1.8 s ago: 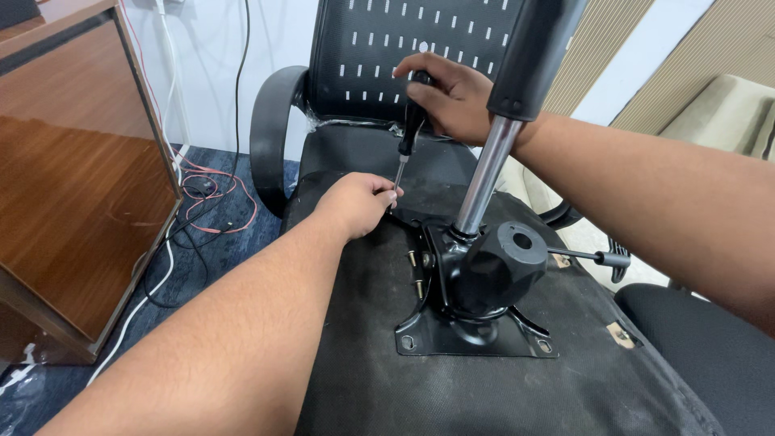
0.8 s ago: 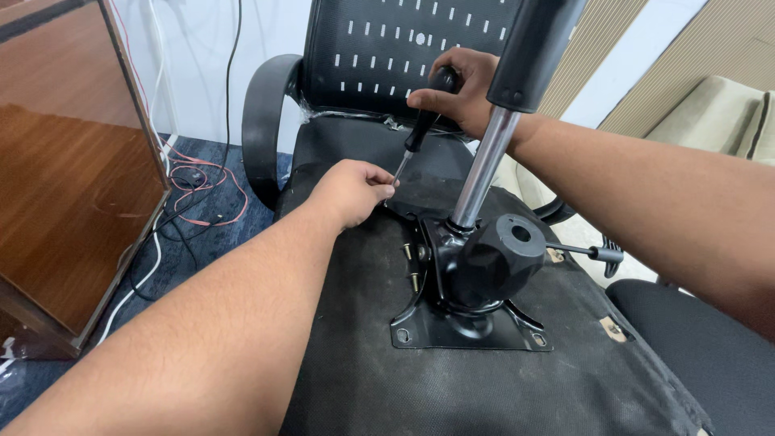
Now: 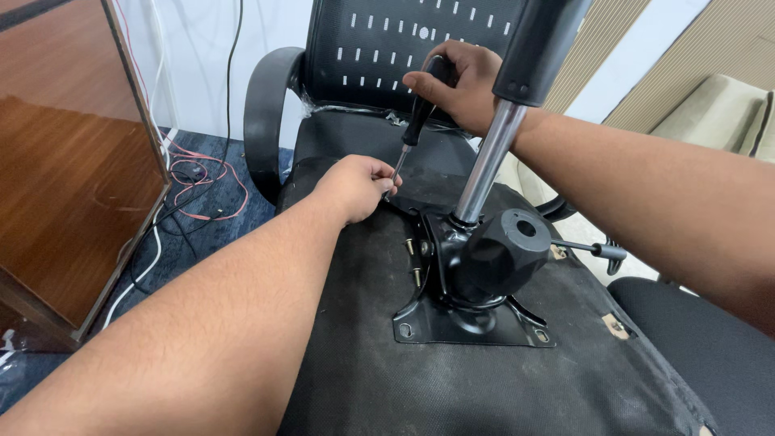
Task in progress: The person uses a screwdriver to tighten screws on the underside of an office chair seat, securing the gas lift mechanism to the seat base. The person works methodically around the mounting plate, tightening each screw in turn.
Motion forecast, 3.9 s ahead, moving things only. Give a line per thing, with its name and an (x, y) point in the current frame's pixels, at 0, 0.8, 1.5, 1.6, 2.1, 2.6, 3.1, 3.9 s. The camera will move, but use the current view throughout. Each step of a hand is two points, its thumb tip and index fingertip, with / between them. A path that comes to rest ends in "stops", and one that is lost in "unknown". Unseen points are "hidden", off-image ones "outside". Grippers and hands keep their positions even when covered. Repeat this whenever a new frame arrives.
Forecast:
right hand: (405, 82)/(429, 74) (414, 79)/(403, 55) (401, 78)/(410, 57) (399, 84)/(419, 64) (403, 85)/(429, 62) (413, 81)/(402, 54) (414, 72)/(411, 65) (406, 81)/(404, 61)

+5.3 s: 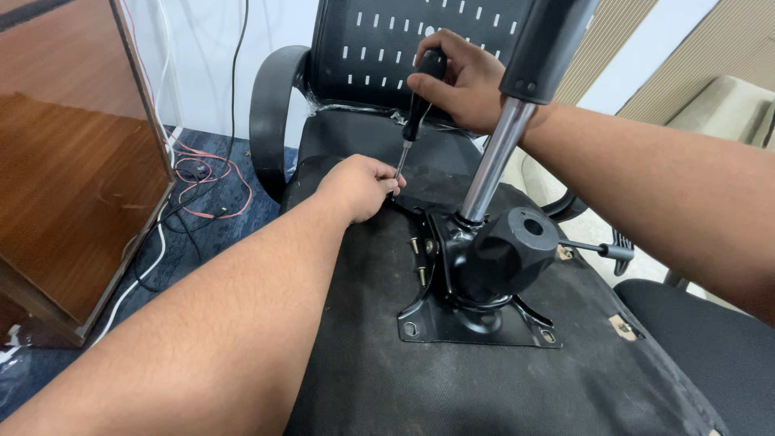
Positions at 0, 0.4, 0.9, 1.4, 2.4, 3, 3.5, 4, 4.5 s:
right hand: (412, 84)/(420, 67) (429, 79)/(412, 63) (414, 85)/(412, 73) (421, 85)/(443, 76) (418, 94)/(446, 87) (414, 85)/(456, 86) (420, 87)/(417, 57) (421, 80)/(407, 64) (408, 76)/(406, 63)

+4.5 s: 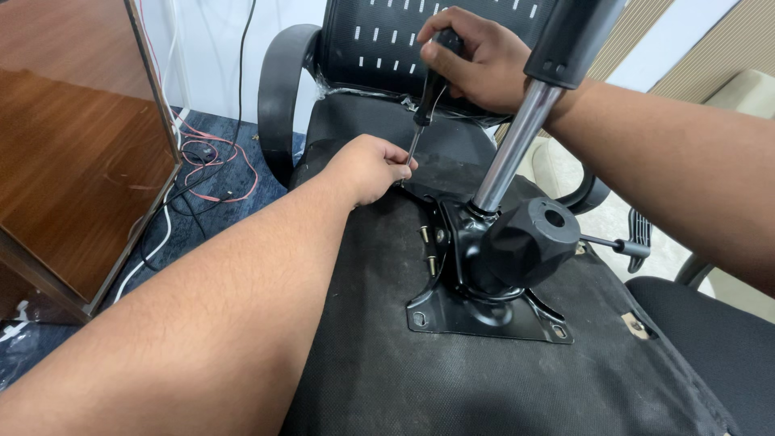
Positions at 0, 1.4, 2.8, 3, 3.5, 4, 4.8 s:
left hand: (409, 171)/(414, 169) (453, 64)/outside (454, 78)/(439, 36) (462, 53)/(425, 40) (455, 76)/(452, 42) (461, 47)/(443, 39) (450, 51)/(432, 37)
right hand: (425, 57)/(423, 43) (464, 43)/outside (582, 255)/(553, 230) (586, 257)/(557, 233) stops

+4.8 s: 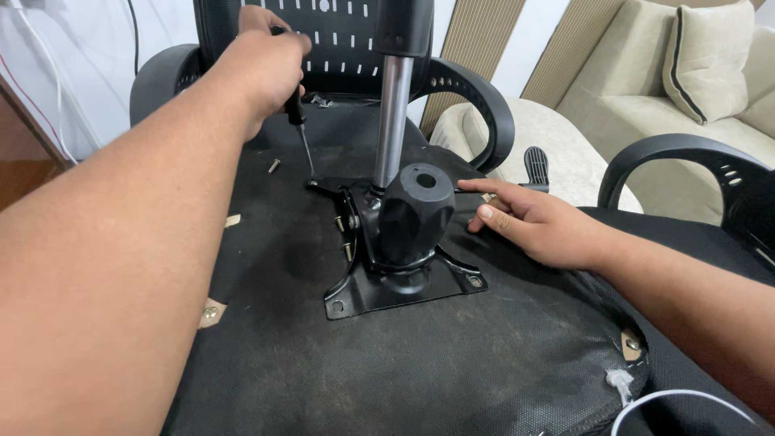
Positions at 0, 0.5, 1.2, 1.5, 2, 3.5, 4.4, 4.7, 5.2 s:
black-handled screwdriver: (294, 109) (277, 111) (275, 112) (279, 111) (268, 109) (269, 109) (284, 108) (298, 109) (298, 110)
left hand: (302, 44)/(284, 34) (287, 56)/(255, 37) (280, 57)/(257, 43) (285, 53)/(261, 40) (257, 57)/(237, 91) (260, 48)/(233, 67) (284, 50)/(264, 51) (314, 35)/(290, 20) (312, 55)/(300, 37)

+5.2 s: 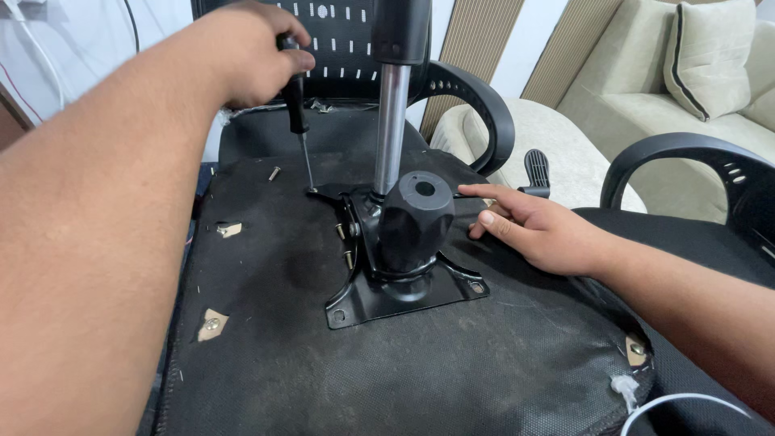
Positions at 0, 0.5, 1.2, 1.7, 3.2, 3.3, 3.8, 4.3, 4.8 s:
left hand: (311, 59)/(298, 40) (289, 38)/(290, 40) (273, 72)/(290, 32) (288, 29)/(274, 20) (281, 22)/(290, 29) (286, 19)/(305, 16) (297, 15)/(302, 22) (294, 43)/(288, 46) (301, 28)/(310, 24)

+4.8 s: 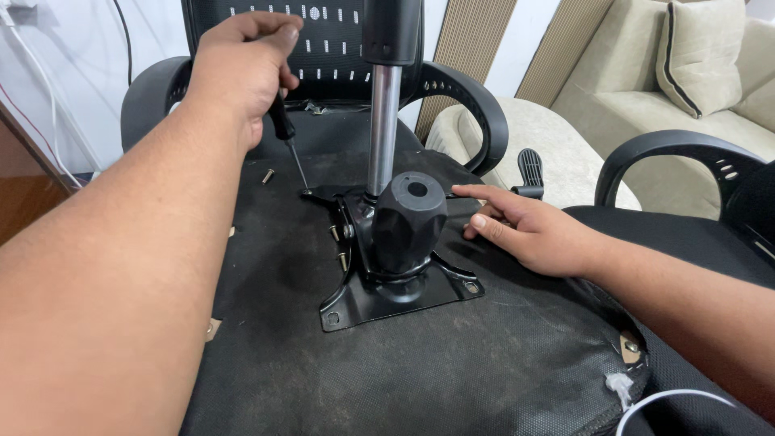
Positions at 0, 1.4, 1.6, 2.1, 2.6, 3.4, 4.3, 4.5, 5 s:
left hand: (292, 33)/(300, 28) (290, 58)/(248, 59) (287, 29)/(277, 42) (282, 47)/(295, 39) (294, 81)/(259, 54) (300, 63)/(258, 37) (283, 65)/(257, 31) (272, 43)/(272, 17) (260, 40)/(261, 23)

